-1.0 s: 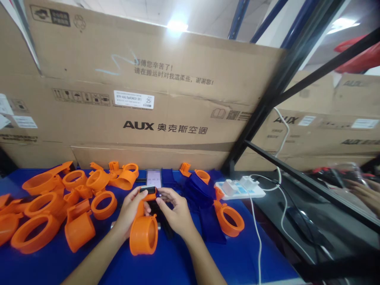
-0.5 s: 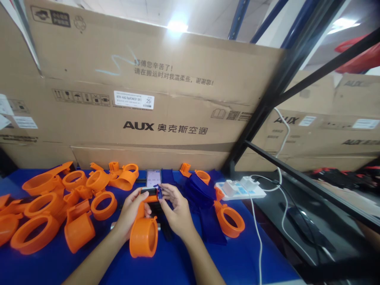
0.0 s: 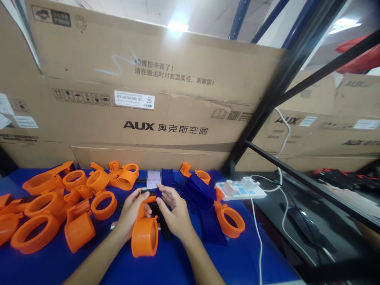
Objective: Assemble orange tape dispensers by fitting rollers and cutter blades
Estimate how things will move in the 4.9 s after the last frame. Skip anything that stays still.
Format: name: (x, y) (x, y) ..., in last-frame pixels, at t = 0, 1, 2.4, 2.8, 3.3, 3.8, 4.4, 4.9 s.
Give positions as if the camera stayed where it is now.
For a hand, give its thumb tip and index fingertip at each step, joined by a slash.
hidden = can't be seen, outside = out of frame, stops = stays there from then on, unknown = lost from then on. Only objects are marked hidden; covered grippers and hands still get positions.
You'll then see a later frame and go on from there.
orange tape dispenser: (143, 228) (142, 230) (145, 233) (146, 236) (150, 235) (149, 229) (147, 224) (148, 226)
small blue side plate: (159, 192) (157, 193) (153, 205) (154, 214) (161, 205) hidden hidden hidden
right hand: (159, 199)/(159, 189) (159, 202)/(159, 198) (157, 205)/(153, 197) (153, 221)/(150, 200) (164, 201)/(159, 191) (177, 192)/(173, 181) (195, 191)/(194, 189) (195, 187)/(197, 180)

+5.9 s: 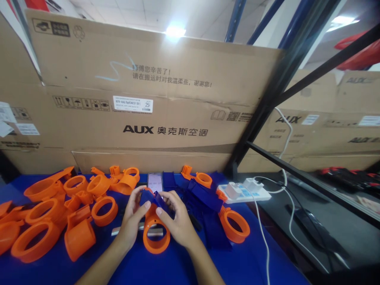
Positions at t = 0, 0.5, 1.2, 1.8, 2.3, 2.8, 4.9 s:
orange tape dispenser: (155, 226) (154, 217) (143, 204) (154, 206) (152, 213) (81, 171) (69, 190)
large blue cover plate: (159, 203) (161, 204) (152, 216) (164, 208) (164, 202) hidden hidden
left hand: (149, 200)/(145, 187) (146, 201)/(142, 185) (149, 207)/(139, 193) (153, 224)/(148, 188) (159, 214)/(151, 187) (81, 175)/(78, 162) unknown
right hand: (158, 208)/(157, 194) (157, 210)/(158, 194) (148, 223)/(153, 200) (164, 212)/(163, 194) (178, 198)/(168, 202) (179, 199)/(166, 205) (177, 199)/(165, 208)

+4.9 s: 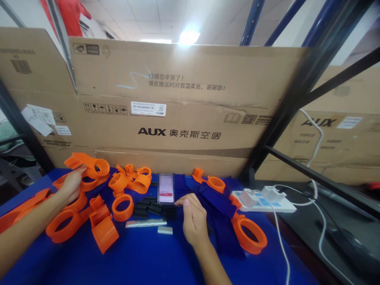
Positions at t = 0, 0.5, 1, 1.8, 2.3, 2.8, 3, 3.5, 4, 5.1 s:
orange tape dispenser: hidden (86, 163) (115, 179) (179, 213) (148, 190) (149, 198) (149, 199) (149, 206) (156, 224) (157, 222)
metal cutter blade: (165, 230) (165, 230) (165, 230) (165, 230) (165, 230) (165, 227) (165, 227) (173, 199) (181, 191) (171, 189)
right hand: (187, 200)/(176, 207) (187, 200)/(176, 207) (172, 211)/(168, 199) (189, 194)/(174, 191) (169, 207)/(166, 206) (165, 232)/(164, 223) (166, 233)/(165, 225) (177, 197)/(176, 203) (180, 193)/(177, 196) (181, 194)/(178, 191)

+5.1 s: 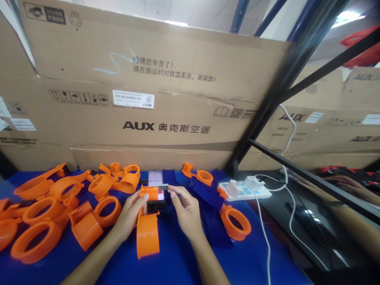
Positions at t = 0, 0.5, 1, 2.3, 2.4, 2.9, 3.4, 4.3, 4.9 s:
orange tape dispenser: (148, 226) (146, 232) hidden (145, 230) (144, 229) (145, 232) (145, 231) (149, 237) (146, 231)
black roller: hidden hidden (160, 213) (147, 193) (146, 192) (148, 194) (148, 193) (151, 197) (148, 193)
small blue side plate: hidden hidden hidden hidden hidden hidden (176, 198) (163, 198) (160, 196)
right hand: (172, 192)/(169, 189) (168, 195)/(162, 193) (161, 215)/(159, 209) (171, 198)/(164, 194) (177, 197)/(172, 190) (172, 203)/(172, 196) (175, 194)/(173, 193) (165, 196)/(161, 191) (162, 202)/(160, 188)

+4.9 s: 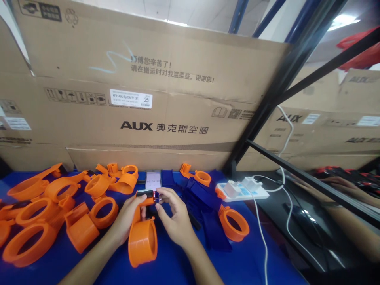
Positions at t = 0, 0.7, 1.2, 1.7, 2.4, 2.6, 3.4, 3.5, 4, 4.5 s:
left hand: (146, 194)/(144, 209) (149, 198)/(146, 207) (147, 195)/(145, 208) (147, 195)/(145, 208) (150, 200)/(145, 210) (150, 200)/(144, 211) (149, 199)/(142, 214) (149, 199)/(142, 214) (151, 201)/(148, 206) (152, 200)/(150, 202)
right hand: (159, 203)/(157, 189) (159, 200)/(160, 186) (157, 205)/(154, 187) (157, 203)/(155, 201) (158, 204)/(157, 205) (157, 205)/(158, 207) (159, 205)/(154, 205) (159, 205)/(155, 205) (160, 205)/(156, 209) (160, 206)/(155, 211)

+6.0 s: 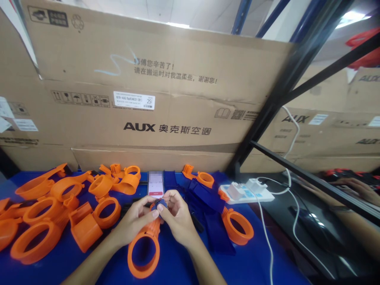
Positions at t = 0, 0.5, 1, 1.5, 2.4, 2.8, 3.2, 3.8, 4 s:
orange tape dispenser: (145, 245) (144, 230) (146, 233) (152, 225) (155, 223) (149, 201) (148, 206) (147, 205) (159, 208)
small blue side plate: (160, 204) (149, 193) (151, 195) hidden hidden hidden hidden hidden hidden
large blue cover plate: hidden (198, 193) (195, 194) (166, 200) (161, 199) (163, 209) (157, 220) (156, 218) (167, 208)
left hand: (160, 210)/(161, 204) (148, 193)/(150, 195) (151, 196)/(153, 193) (149, 196)/(149, 187) (151, 199)/(149, 184) (150, 206)/(149, 185) (154, 214)/(146, 193) (153, 211)/(147, 192) (156, 223)/(151, 187)
right hand: (159, 204)/(163, 198) (199, 197)/(197, 188) (196, 192)/(197, 179) (163, 202)/(166, 182) (160, 204)/(159, 190) (155, 214)/(160, 189) (149, 226)/(154, 201) (148, 224)/(154, 198) (165, 213)/(168, 189)

